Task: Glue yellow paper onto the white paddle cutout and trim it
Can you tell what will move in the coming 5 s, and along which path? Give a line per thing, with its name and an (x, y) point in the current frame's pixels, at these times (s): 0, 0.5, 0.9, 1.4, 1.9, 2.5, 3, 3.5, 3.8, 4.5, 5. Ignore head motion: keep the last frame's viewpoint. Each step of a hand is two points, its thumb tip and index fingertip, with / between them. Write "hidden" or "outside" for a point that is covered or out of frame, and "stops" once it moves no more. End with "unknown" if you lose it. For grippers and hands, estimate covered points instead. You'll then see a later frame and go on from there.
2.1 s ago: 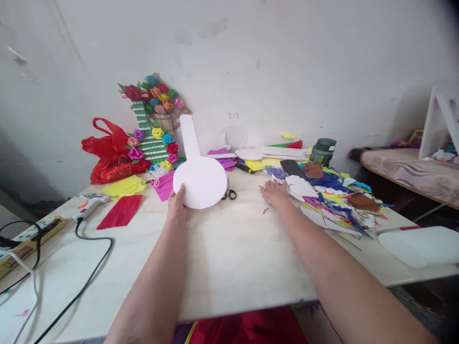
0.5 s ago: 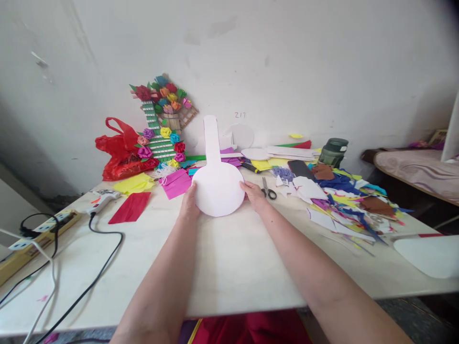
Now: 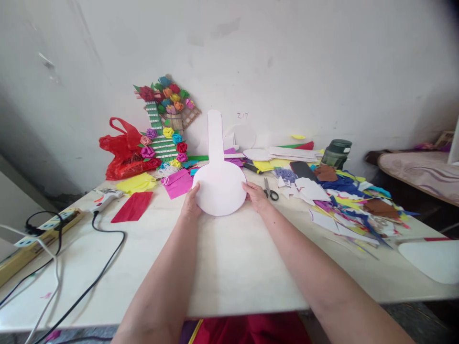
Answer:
large white paddle cutout: (219, 185) (218, 181) (217, 169) (207, 169) (204, 169) (211, 169) (210, 167) (200, 168) stops
black-handled scissors: (269, 192) (269, 192) (269, 192) (265, 190) (263, 189) (248, 184) (245, 179) (233, 187) stops
left hand: (200, 183)/(203, 181) (206, 186)/(204, 180) (213, 187)/(211, 178) (209, 188)/(205, 180) (206, 186)/(202, 179) (211, 188)/(208, 180) (221, 189)/(224, 182) (212, 186)/(213, 179) (215, 185)/(219, 180) stops
right hand: (241, 184)/(239, 184) (243, 181)/(242, 182) (240, 179)/(239, 182) (265, 190)/(268, 187) (265, 192)/(264, 187) (241, 180)/(244, 179) (235, 181)/(240, 177) (229, 186)/(228, 189) stops

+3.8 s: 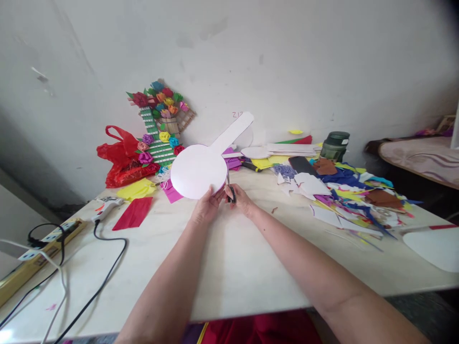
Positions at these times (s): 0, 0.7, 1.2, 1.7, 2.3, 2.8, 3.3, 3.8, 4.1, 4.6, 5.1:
large white paddle cutout: (200, 170) (201, 170) (200, 171) (200, 172) (201, 172) (202, 174) (206, 174) stops

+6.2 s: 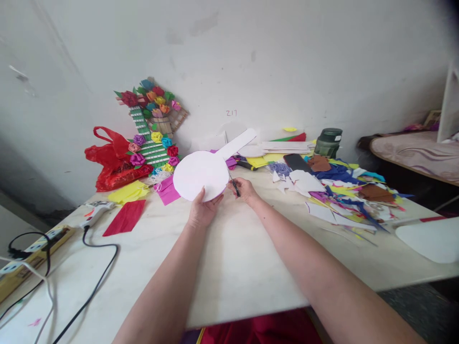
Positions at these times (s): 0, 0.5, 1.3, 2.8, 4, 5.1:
large white paddle cutout: (203, 175) (207, 175) (207, 175) (192, 173) (192, 174) (210, 177)
black-handled scissors: (234, 183) (239, 182) (239, 181) (231, 185) (237, 186) (242, 189)
left hand: (206, 189)/(206, 182) (206, 190)/(199, 182) (206, 190)/(200, 182) (195, 187)/(193, 181) (194, 187)/(188, 182) (205, 190)/(201, 182)
right hand: (227, 185)/(230, 184) (231, 183)/(234, 175) (230, 184)/(238, 166) (225, 183)/(227, 186) (235, 189)/(240, 188) (238, 174)/(234, 177)

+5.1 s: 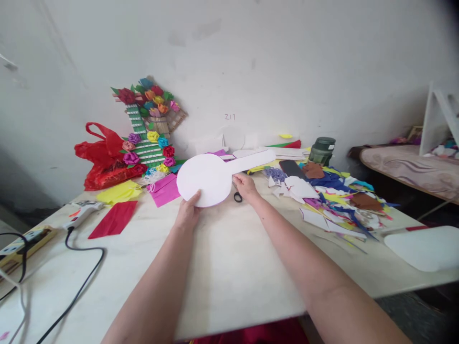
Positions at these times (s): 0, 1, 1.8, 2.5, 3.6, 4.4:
large white paddle cutout: (207, 180) (201, 179) (200, 175) (214, 196) (205, 188) (207, 194)
black-handled scissors: (237, 195) (237, 195) (237, 195) hidden (236, 194) (264, 193)
left hand: (201, 192)/(196, 185) (197, 192)/(191, 185) (197, 190)/(194, 185) (190, 189)/(195, 189) (187, 190)/(187, 188) (190, 191)/(189, 192)
right hand: (234, 178)/(230, 181) (243, 180)/(239, 180) (222, 182)/(222, 187) (233, 178)/(228, 175) (237, 180)/(231, 183) (248, 186)/(249, 184)

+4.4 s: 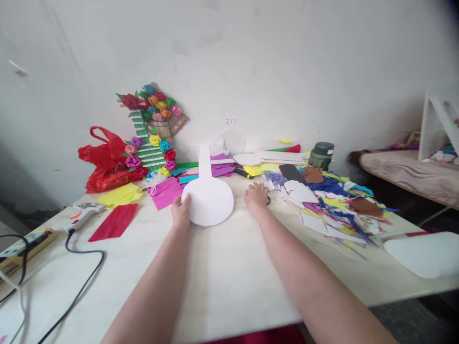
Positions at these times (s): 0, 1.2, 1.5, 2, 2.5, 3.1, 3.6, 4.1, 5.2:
large white paddle cutout: (207, 198) (211, 195) (216, 194) (219, 185) stops
left hand: (190, 194)/(189, 195) (193, 192)/(191, 191) (211, 188)/(204, 182) (240, 196)/(236, 186) (252, 184)/(250, 177) (251, 184)/(249, 178) (251, 183)/(248, 178) (250, 181)/(247, 178) (248, 171)/(247, 172)
right hand: (248, 190)/(249, 188) (232, 195)/(232, 193) (242, 184)/(242, 181) (263, 171)/(263, 172) (267, 172)/(268, 171) (269, 169)/(267, 169) (269, 167)/(267, 167) (262, 168)/(263, 170) (252, 172)/(253, 163)

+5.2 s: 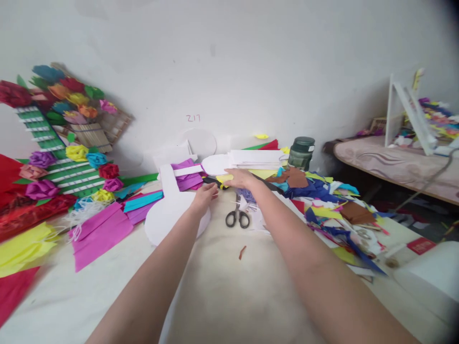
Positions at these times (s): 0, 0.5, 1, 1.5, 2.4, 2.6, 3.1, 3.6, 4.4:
yellow paper sheet: (233, 177) (235, 178) (235, 179) (232, 179) (219, 174) (219, 177) (214, 182) (214, 185) (215, 188)
second white paddle cutout: (217, 164) (217, 164) (217, 164) (212, 167) (206, 160) (205, 162) (211, 170) (214, 170) (215, 170)
left hand: (218, 185)/(218, 185) (231, 180)/(232, 185) (226, 185)/(227, 187) (217, 186)/(219, 188) (205, 202)/(189, 187) (203, 201)/(187, 183) (191, 193)/(192, 173) (194, 190)/(199, 181) (206, 195)/(211, 194)
right hand: (225, 184)/(225, 170) (240, 193)/(244, 170) (245, 191)/(249, 171) (247, 190)/(251, 172) (226, 184)/(229, 189) (225, 185)/(231, 189) (222, 190)/(233, 190) (222, 192)/(220, 188) (220, 179)/(221, 175)

